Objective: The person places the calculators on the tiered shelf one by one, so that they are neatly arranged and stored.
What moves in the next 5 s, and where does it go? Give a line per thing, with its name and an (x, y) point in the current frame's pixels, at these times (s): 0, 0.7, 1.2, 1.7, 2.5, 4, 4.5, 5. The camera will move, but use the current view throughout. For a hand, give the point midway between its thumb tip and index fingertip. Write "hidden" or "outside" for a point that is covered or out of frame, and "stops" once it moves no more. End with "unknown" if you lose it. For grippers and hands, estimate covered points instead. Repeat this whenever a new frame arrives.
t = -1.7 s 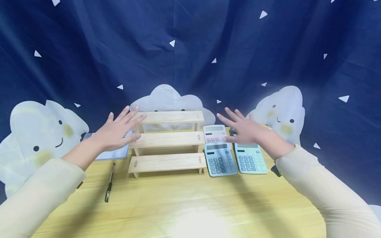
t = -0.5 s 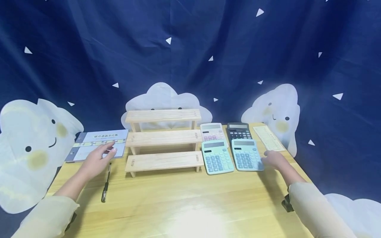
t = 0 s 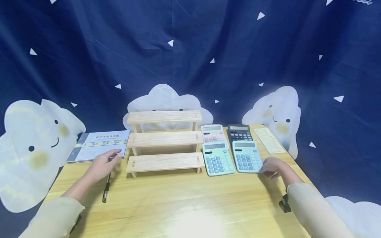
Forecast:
light blue calculator: (248, 157) (248, 156) (246, 155) (245, 153) (238, 127) (190, 107) (185, 108) (186, 109)
left hand: (119, 152) (127, 164) (128, 168) stops
right hand: (262, 172) (263, 174) (260, 169) (259, 163) (253, 140) (204, 118) (197, 119) (198, 121)

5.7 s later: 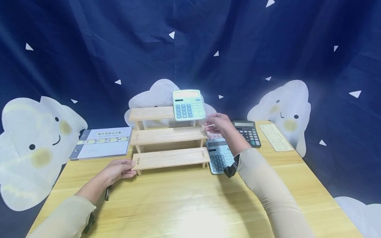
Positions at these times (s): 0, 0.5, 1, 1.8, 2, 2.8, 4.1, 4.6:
light blue calculator: (220, 157) (220, 157) (220, 157) (222, 157) (223, 157) (220, 154) (234, 120) (198, 105)
right hand: (206, 119) (224, 123) (239, 147) (238, 170) (238, 171) (236, 162) (248, 134) (214, 117)

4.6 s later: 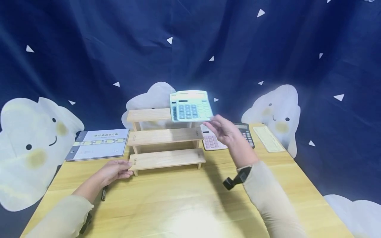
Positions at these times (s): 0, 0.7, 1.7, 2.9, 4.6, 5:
light blue calculator: (194, 106) (147, 105) (149, 109) stops
right hand: (209, 118) (158, 114) (155, 123) (156, 126) (248, 145) (250, 147)

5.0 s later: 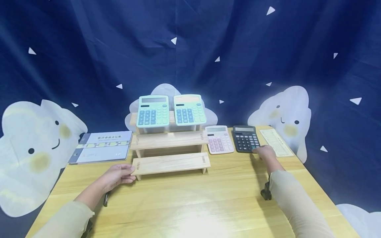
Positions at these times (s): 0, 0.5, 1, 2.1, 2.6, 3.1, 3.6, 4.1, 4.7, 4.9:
black calculator: (246, 139) (246, 138) (245, 138) (243, 134) (245, 132) (242, 131) (236, 134) (228, 139) (209, 145) (199, 147)

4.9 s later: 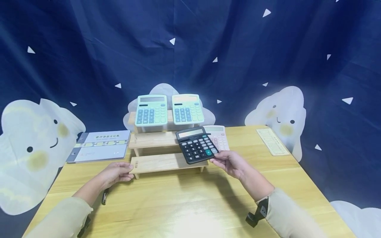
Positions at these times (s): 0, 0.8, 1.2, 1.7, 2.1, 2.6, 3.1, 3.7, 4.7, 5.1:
black calculator: (197, 145) (185, 136) stops
right hand: (214, 156) (196, 148) (195, 147) (195, 147) (189, 148) (179, 149) (180, 148) (196, 153) (230, 144) (227, 151)

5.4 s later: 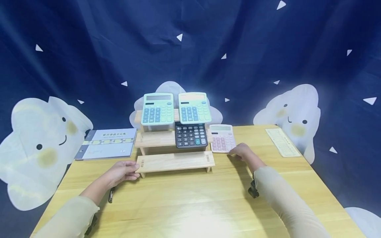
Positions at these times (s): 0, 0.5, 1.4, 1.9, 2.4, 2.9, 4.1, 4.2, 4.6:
pink calculator: (223, 138) (223, 139) (226, 134) (234, 126) (239, 122) (216, 131) (159, 152) (159, 150) (158, 146)
right hand: (231, 154) (231, 153) (237, 143) (246, 139) (255, 136) (236, 142) (173, 162) stops

